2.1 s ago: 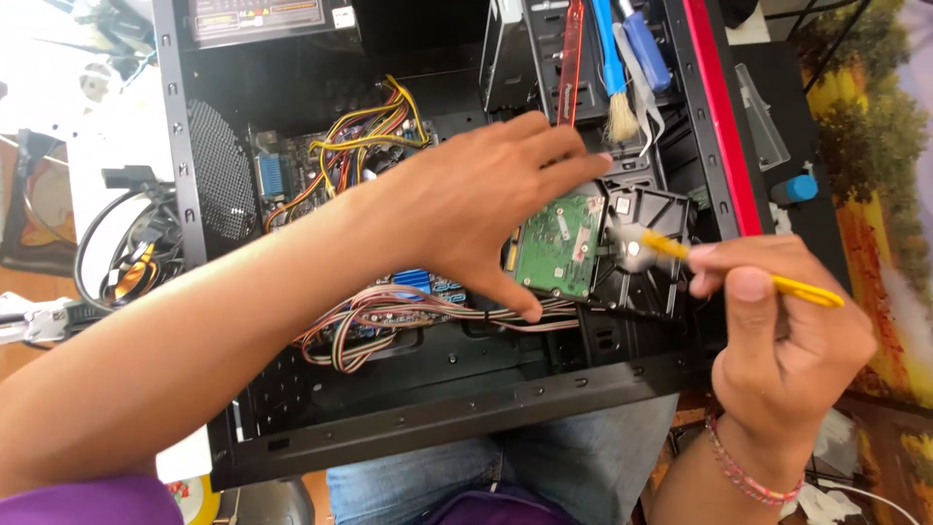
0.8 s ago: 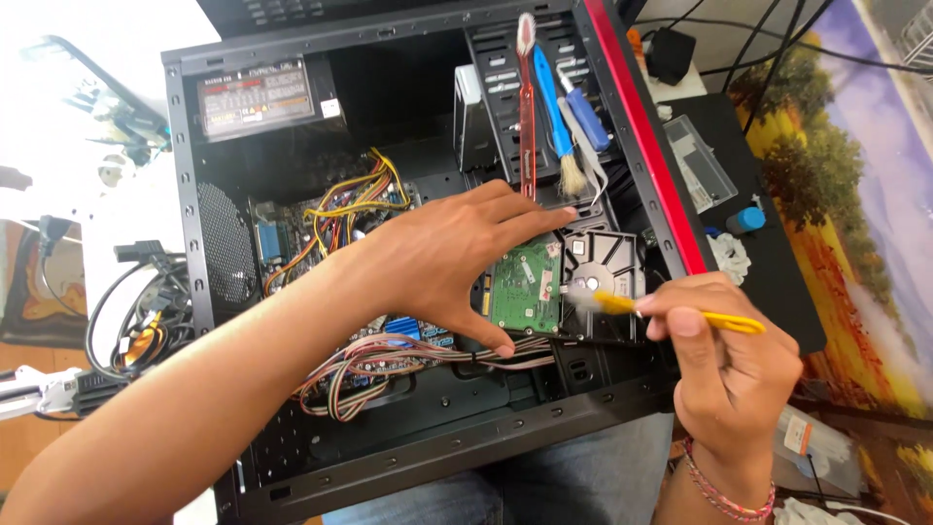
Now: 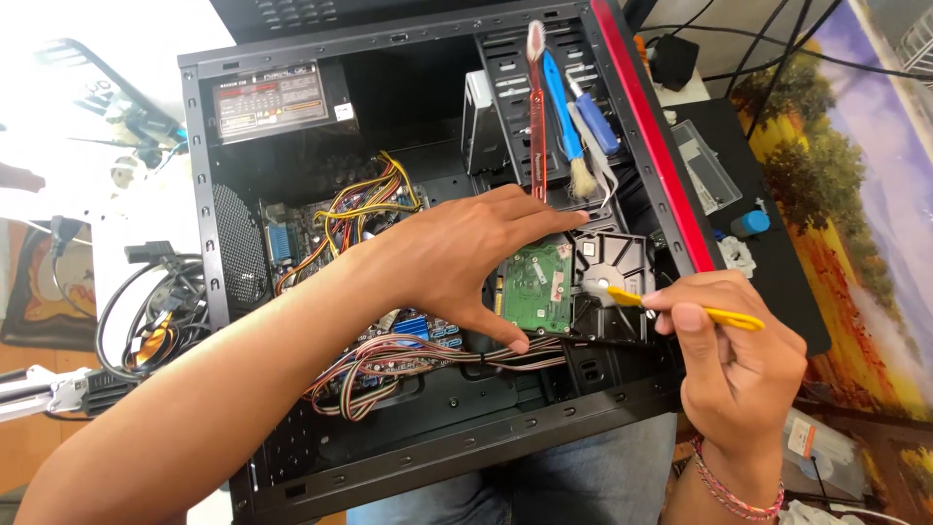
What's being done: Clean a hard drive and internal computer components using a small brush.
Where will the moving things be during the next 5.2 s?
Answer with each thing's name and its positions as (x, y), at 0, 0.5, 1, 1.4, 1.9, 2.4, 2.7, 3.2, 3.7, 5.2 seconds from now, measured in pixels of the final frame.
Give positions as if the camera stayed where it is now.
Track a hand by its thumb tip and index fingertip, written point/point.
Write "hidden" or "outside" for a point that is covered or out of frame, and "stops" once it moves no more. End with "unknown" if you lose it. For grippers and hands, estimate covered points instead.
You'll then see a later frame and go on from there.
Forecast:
small yellow-handled brush: (676, 308) (669, 314) (671, 315) (685, 311) (676, 308) (675, 312) (678, 306) (682, 305) (673, 312) (685, 279)
right hand: (682, 292)/(662, 294) (676, 297)/(657, 301) (679, 301)/(658, 303) (700, 297)/(669, 304) (691, 297)/(665, 297) (689, 302)/(664, 303) (692, 290)/(668, 290) (696, 293)/(673, 291) (676, 304)/(665, 300) (678, 266)/(666, 261)

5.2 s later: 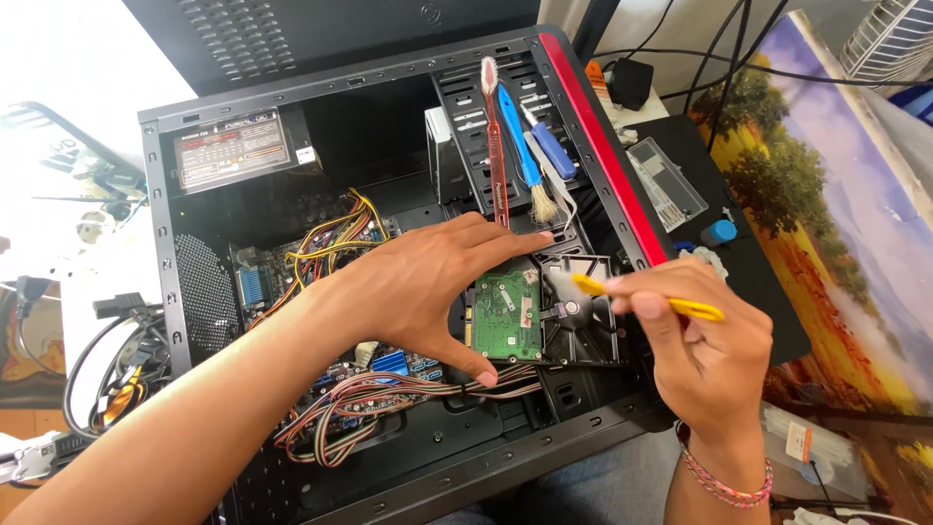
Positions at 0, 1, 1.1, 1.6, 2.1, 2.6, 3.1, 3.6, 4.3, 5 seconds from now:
small yellow-handled brush: (641, 296) (610, 283) (628, 275) (624, 281) (630, 286) (614, 287) (621, 288) (623, 292) (625, 285) (660, 261)
left hand: (485, 395)/(542, 231) (485, 392)/(541, 231) (486, 392)/(542, 234) (486, 392)/(541, 235) (489, 388)/(543, 229) (488, 389)/(543, 229) (490, 390)/(544, 227) (488, 399)/(544, 231) (492, 389)/(548, 230) (508, 371)/(553, 219)
right hand: (632, 284)/(623, 280) (604, 281)/(599, 271) (629, 272)/(618, 267) (628, 277)/(614, 271) (626, 277)/(614, 273) (613, 285)/(604, 270) (620, 278)/(611, 274) (617, 284)/(605, 278) (626, 274)/(612, 271) (657, 262)/(652, 245)

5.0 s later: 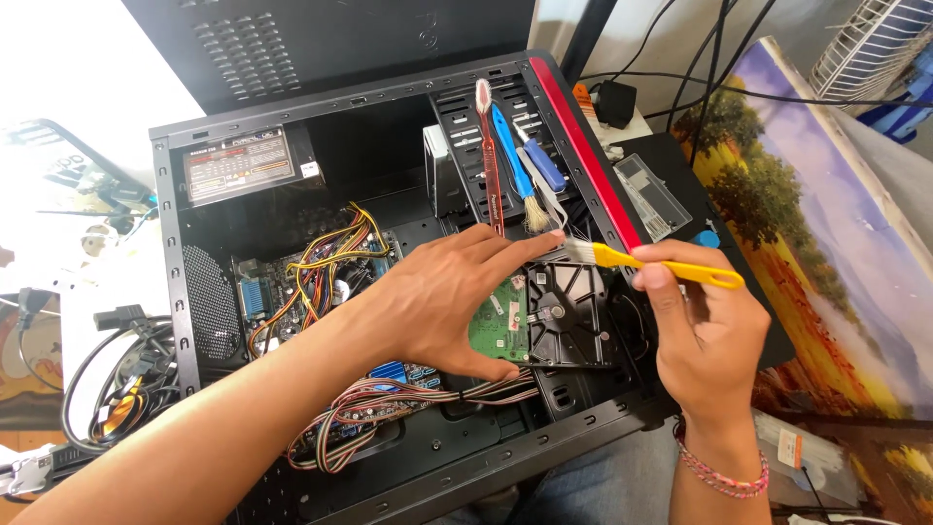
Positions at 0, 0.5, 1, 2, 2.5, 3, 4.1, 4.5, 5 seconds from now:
small yellow-handled brush: (653, 265) (633, 271) (632, 278) (614, 291) (616, 301) (611, 312) (607, 340) (619, 317) (621, 318)
right hand: (651, 266)/(645, 251) (630, 262)/(619, 257) (630, 270)/(623, 264) (613, 287)/(605, 277) (608, 295)/(597, 287) (609, 302)/(595, 301) (605, 335)/(589, 342) (621, 303)/(601, 312) (621, 305)/(599, 312)

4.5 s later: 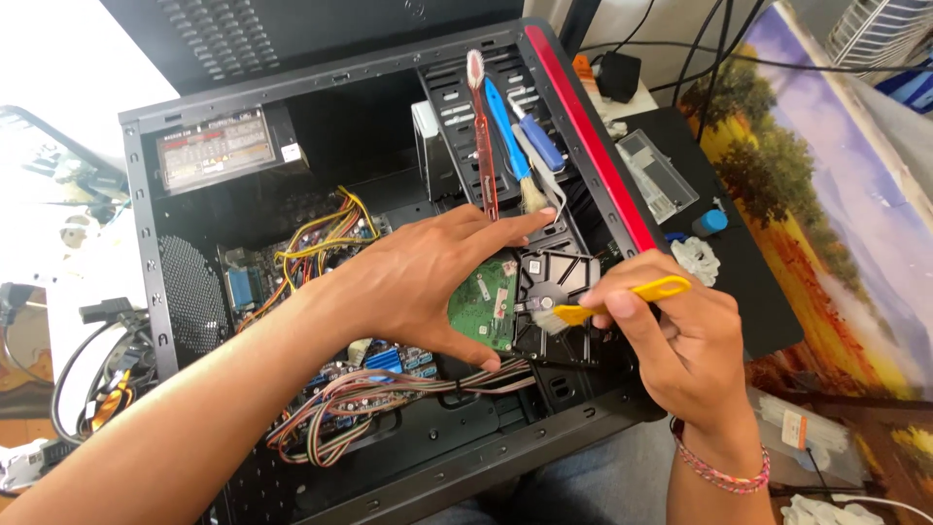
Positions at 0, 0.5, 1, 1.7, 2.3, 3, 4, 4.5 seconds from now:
small yellow-handled brush: (612, 302) (614, 303) (586, 326) (622, 302) (605, 303) (617, 291) (628, 296) (620, 312)
hard drive with green circuit board: (519, 302) (519, 303) (519, 302) (520, 303) (508, 284) (507, 278) stops
left hand: (491, 370)/(544, 205) (489, 371)/(543, 203) (487, 369)/(543, 204) (486, 371)/(544, 205) (482, 355)/(523, 173) (481, 345)/(530, 191) (489, 343)/(545, 198) (489, 344)/(543, 199)
right hand: (614, 288)/(594, 297) (614, 290)/(592, 297) (588, 320)/(572, 325) (626, 292)/(606, 297) (614, 297)/(595, 286) (627, 288)/(604, 286) (631, 284)/(614, 268) (627, 292)/(603, 293)

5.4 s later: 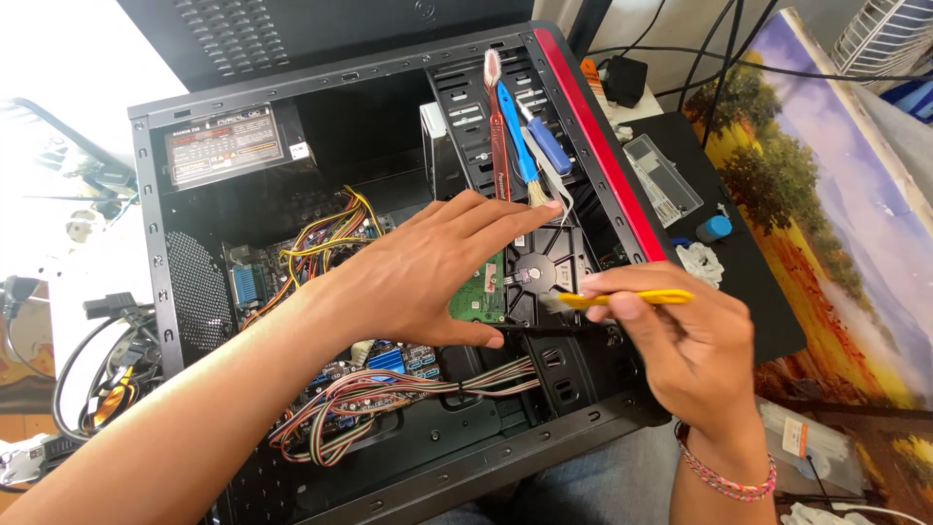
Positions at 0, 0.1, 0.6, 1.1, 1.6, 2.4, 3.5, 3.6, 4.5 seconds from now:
small yellow-handled brush: (618, 299) (612, 314) (588, 327) (584, 325) (595, 323) (625, 298) (634, 289) (630, 283) (635, 292)
left hand: (495, 344)/(556, 202) (492, 344)/(553, 202) (494, 342)/(554, 200) (492, 344)/(554, 201) (494, 344)/(555, 202) (504, 349)/(553, 203) (524, 345)/(535, 188) (524, 345)/(533, 186) (517, 328)/(517, 168)
right hand: (620, 293)/(600, 282) (619, 305)/(593, 305) (586, 330)/(572, 317) (586, 328)/(570, 313) (598, 320)/(580, 314) (636, 284)/(621, 252) (637, 283)/(622, 263) (636, 281)/(622, 255) (637, 288)/(619, 272)

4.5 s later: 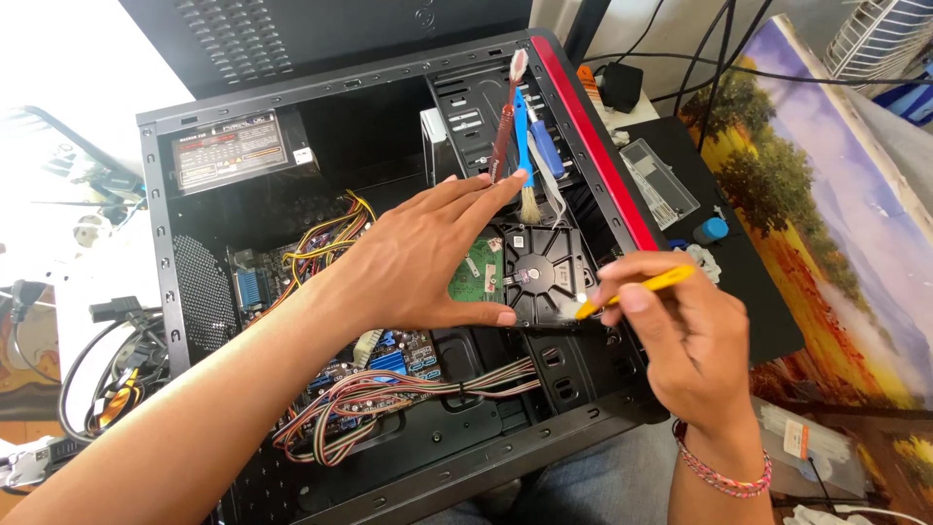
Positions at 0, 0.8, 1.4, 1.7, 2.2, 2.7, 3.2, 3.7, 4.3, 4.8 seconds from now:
small yellow-handled brush: (630, 292) (635, 294) (639, 279) (640, 279) (649, 270) (630, 271) (633, 269) (625, 289) (623, 280) (633, 290)
left hand: (515, 328)/(514, 171) (509, 351)/(546, 201) (502, 347)/(555, 206) (496, 349)/(552, 203) (504, 350)/(546, 200) stops
right hand: (632, 287)/(614, 272) (637, 285)/(619, 264) (650, 278)/(632, 248) (646, 275)/(625, 252) (659, 263)/(641, 238) (640, 265)/(620, 240) (642, 265)/(625, 242) (635, 281)/(604, 267) (638, 275)/(616, 257) (641, 283)/(621, 259)

